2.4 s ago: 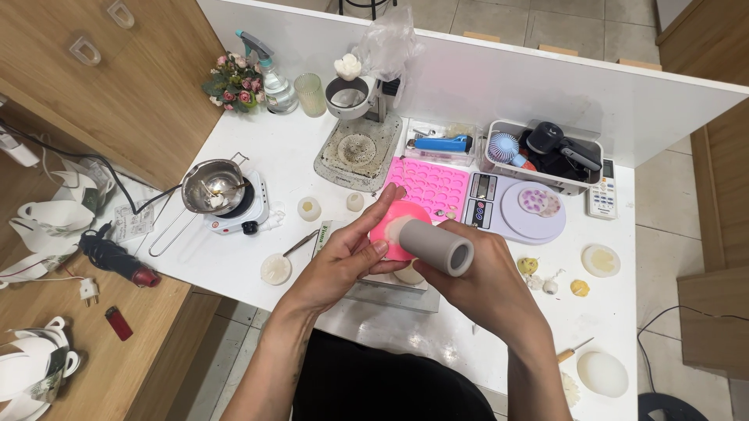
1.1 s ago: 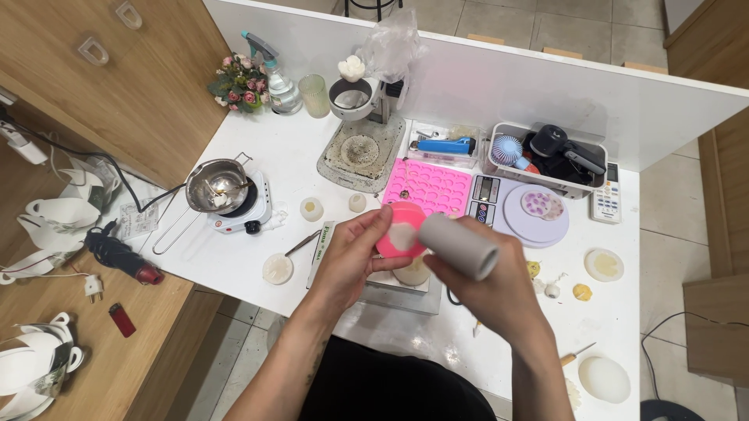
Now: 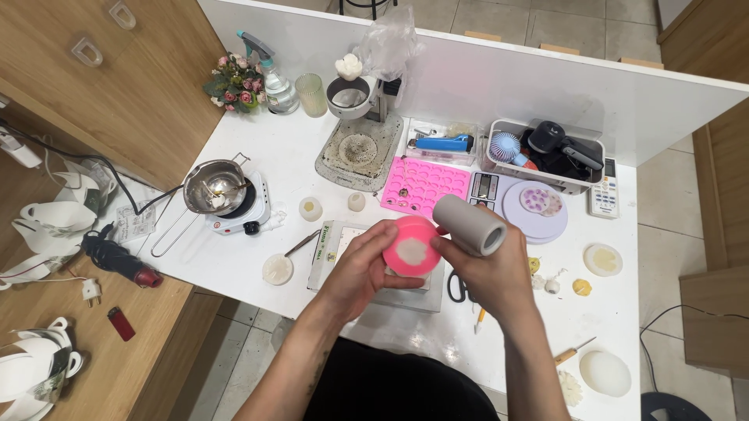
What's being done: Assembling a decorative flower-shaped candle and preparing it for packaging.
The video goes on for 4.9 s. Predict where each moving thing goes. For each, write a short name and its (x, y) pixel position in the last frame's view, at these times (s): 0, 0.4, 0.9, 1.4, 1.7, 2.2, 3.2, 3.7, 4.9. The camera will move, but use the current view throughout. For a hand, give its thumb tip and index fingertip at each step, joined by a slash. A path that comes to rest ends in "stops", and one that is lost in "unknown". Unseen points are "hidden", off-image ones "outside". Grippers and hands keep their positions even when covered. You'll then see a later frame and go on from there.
round pink silicone mold with white wax: (412, 247) (400, 248) (386, 235) (386, 231) (396, 233) (421, 246) (407, 240) (406, 237) (398, 230)
gray handheld fan: (470, 232) (456, 243) (434, 257) (432, 258) (461, 233) (486, 231) (450, 268) (447, 271) (466, 236)
left hand: (386, 223)/(414, 224) (396, 224)/(411, 225) (372, 207)/(388, 217) (370, 204)/(384, 212) (369, 211)/(396, 205) (415, 262)/(430, 222) (418, 266)/(414, 201) (414, 265)/(409, 196) (395, 248)/(386, 190)
right hand: (434, 240)/(445, 223) (423, 252)/(434, 235) (412, 274)/(425, 252) (412, 272)/(421, 249) (418, 240)/(434, 222) (448, 234)/(455, 226) (430, 282)/(441, 266) (430, 286)/(439, 270) (428, 248)/(441, 232)

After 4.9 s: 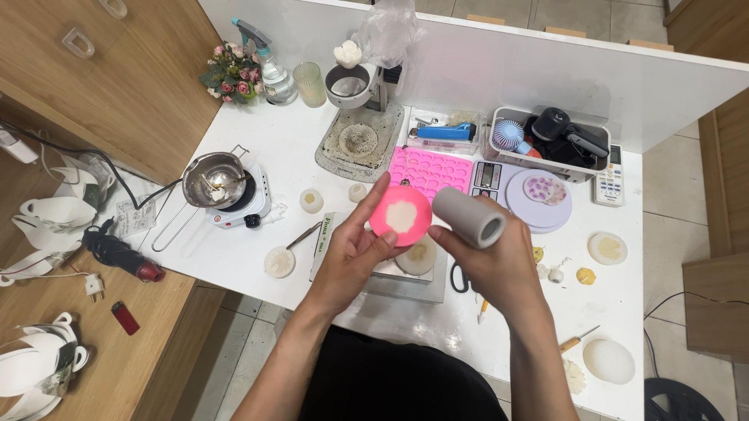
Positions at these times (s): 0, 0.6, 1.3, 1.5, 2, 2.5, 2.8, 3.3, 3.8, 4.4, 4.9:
round pink silicone mold with white wax: (400, 216) (413, 243) (396, 222) (406, 228) (431, 240) (418, 228) (418, 227) (415, 220) (432, 239) (416, 228) (413, 222)
gray handheld fan: (469, 222) (469, 228) (459, 230) (467, 223) (492, 217) (459, 248) (466, 252) (470, 228) (498, 217) (457, 234) (481, 220)
left hand: (398, 235)/(388, 177) (404, 221)/(420, 222) (369, 194)/(401, 203) (374, 196)/(414, 201) (437, 267)/(444, 211) (428, 258)/(424, 187) (429, 256)/(423, 185) (426, 246)/(417, 179) (438, 264)/(444, 214) (432, 261)/(424, 191) (438, 249)/(415, 190)
right hand: (431, 235)/(444, 219) (431, 239)/(442, 220) (422, 245)/(439, 222) (428, 232)/(441, 216) (455, 220)/(457, 210) (436, 258)/(448, 240) (445, 265)/(458, 248) (438, 246)/(451, 228) (458, 224)/(465, 212) (433, 248)/(444, 230) (442, 230)/(453, 214)

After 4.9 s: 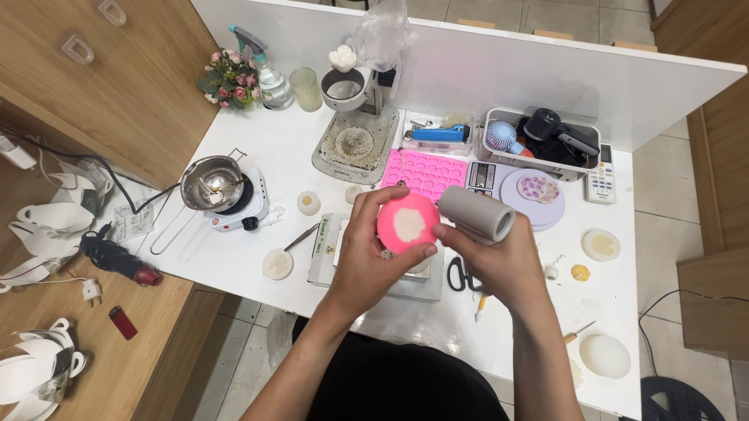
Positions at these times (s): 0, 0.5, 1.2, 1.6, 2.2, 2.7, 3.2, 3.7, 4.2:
round pink silicone mold with white wax: (408, 223) (425, 243) (404, 228) (397, 215) (422, 238) (405, 227) (405, 225) (418, 224) (411, 221)
gray handheld fan: (475, 221) (489, 225) (461, 239) (475, 217) (479, 220) (454, 233) (456, 252) (481, 223) (465, 240)
left hand: (434, 250)/(410, 192) (433, 274)/(443, 211) (420, 259)/(413, 191) (418, 247)/(399, 181) (425, 265)/(432, 211) (420, 257)/(414, 194) stops
right hand: (437, 231)/(448, 216) (457, 221)/(461, 204) (441, 253)/(453, 239) (435, 229)/(448, 212) (451, 222)/(450, 206) (435, 254)/(444, 237) (439, 267)/(441, 245) (444, 220)/(451, 205) (442, 253)/(450, 234)

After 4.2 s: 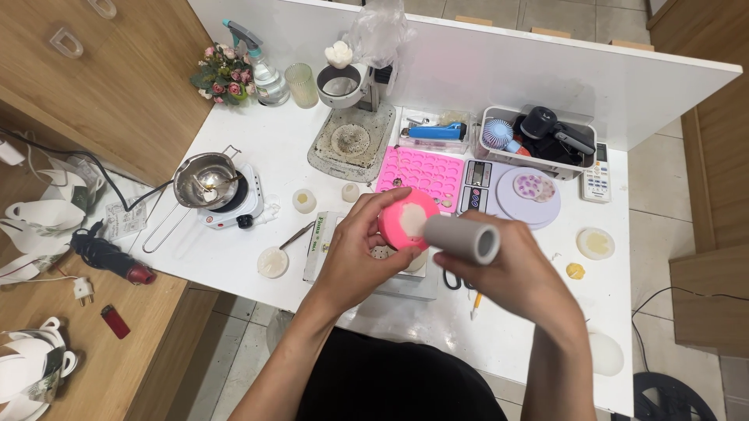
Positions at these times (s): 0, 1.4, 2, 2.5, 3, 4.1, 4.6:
round pink silicone mold with white wax: (408, 220) (428, 235) (410, 226) (414, 225) (419, 230) (409, 220) (415, 227)
gray handheld fan: (462, 240) (492, 222) (468, 242) (475, 223) (484, 223) (476, 217) (483, 219)
left hand: (419, 252)/(410, 190) (440, 269)/(440, 217) (428, 259)/(421, 195) (435, 254)/(419, 199) (421, 258)/(424, 204) (422, 244)/(406, 190) (418, 246)/(421, 196)
right hand: (439, 253)/(448, 233) (457, 224)/(460, 211) (447, 256)/(459, 242) (436, 239)/(449, 221) (446, 234)/(451, 215) (439, 226)/(446, 209) (447, 226)/(452, 212)

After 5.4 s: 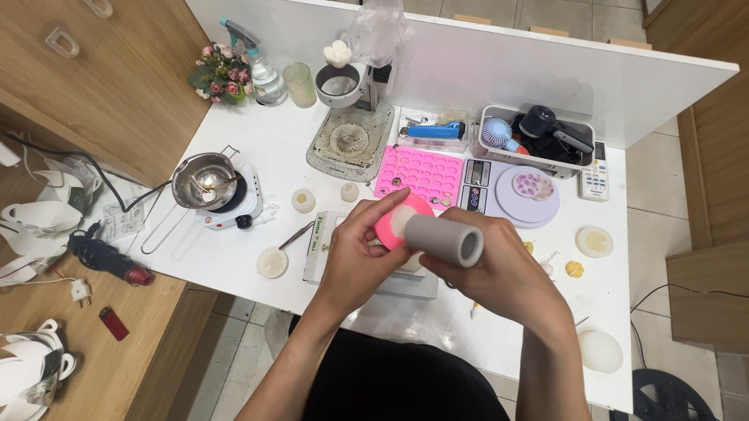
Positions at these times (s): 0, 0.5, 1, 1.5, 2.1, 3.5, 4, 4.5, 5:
round pink silicone mold with white wax: (403, 221) (409, 224) (422, 244) (406, 233) (399, 218) (396, 221) (390, 206) (410, 233) (402, 226)
gray handheld fan: (445, 242) (479, 218) (484, 212) (451, 243) (470, 220) (449, 243) (451, 197) (470, 209) (458, 222)
left hand: (415, 244)/(409, 189) (414, 240)/(380, 175) (433, 274)/(438, 213) (424, 261)/(417, 194) (421, 247)/(402, 183) (416, 248)/(407, 186) (416, 226)/(392, 169) (417, 257)/(419, 201) (420, 260)/(411, 194)
right hand: (421, 255)/(430, 239) (439, 220)/(445, 207) (451, 219)/(451, 210) (434, 260)/(442, 241) (432, 236)/(439, 216) (430, 258)/(439, 244) (414, 201)/(420, 177) (438, 207)/(441, 184) (430, 240)/(441, 219)

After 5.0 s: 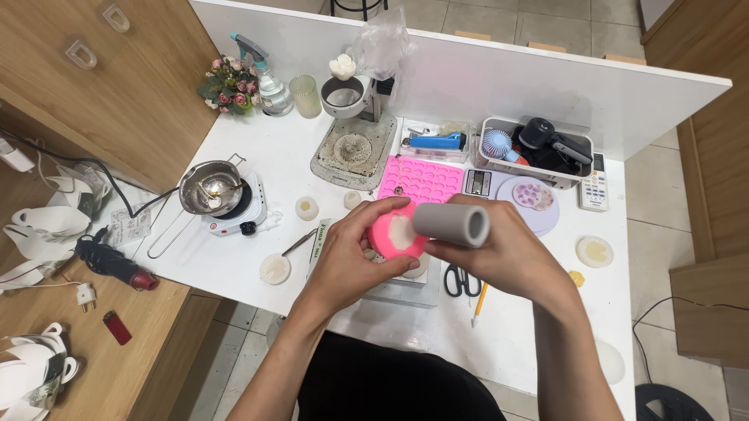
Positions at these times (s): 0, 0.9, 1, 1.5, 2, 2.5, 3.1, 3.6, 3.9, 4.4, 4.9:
round pink silicone mold with white wax: (398, 232) (389, 228) (389, 227) (387, 225) (384, 234) (368, 240) (386, 248) (421, 266) (424, 258) (425, 233) (427, 226)
gray handheld fan: (452, 227) (432, 227) (427, 247) (437, 225) (507, 274) (537, 307) (523, 332) (530, 316) stops
left hand: (415, 265)/(407, 201) (406, 261)/(396, 194) (405, 258)/(394, 192) (404, 259)/(394, 193) (399, 263)/(386, 205) (381, 266)/(368, 212) (398, 274)/(386, 222) (413, 253)/(409, 214) (407, 238)/(414, 213) (407, 213)/(410, 195) (405, 207)/(398, 186)
right hand: (425, 245)/(436, 225) (423, 254)/(429, 226) (419, 271)/(422, 246) (414, 252)/(430, 239) (513, 276)/(479, 245) (535, 287)/(516, 278) (522, 319)/(529, 328) (490, 262)/(474, 253) (445, 249)/(433, 250) (449, 213)/(449, 197) (409, 264)/(419, 227)

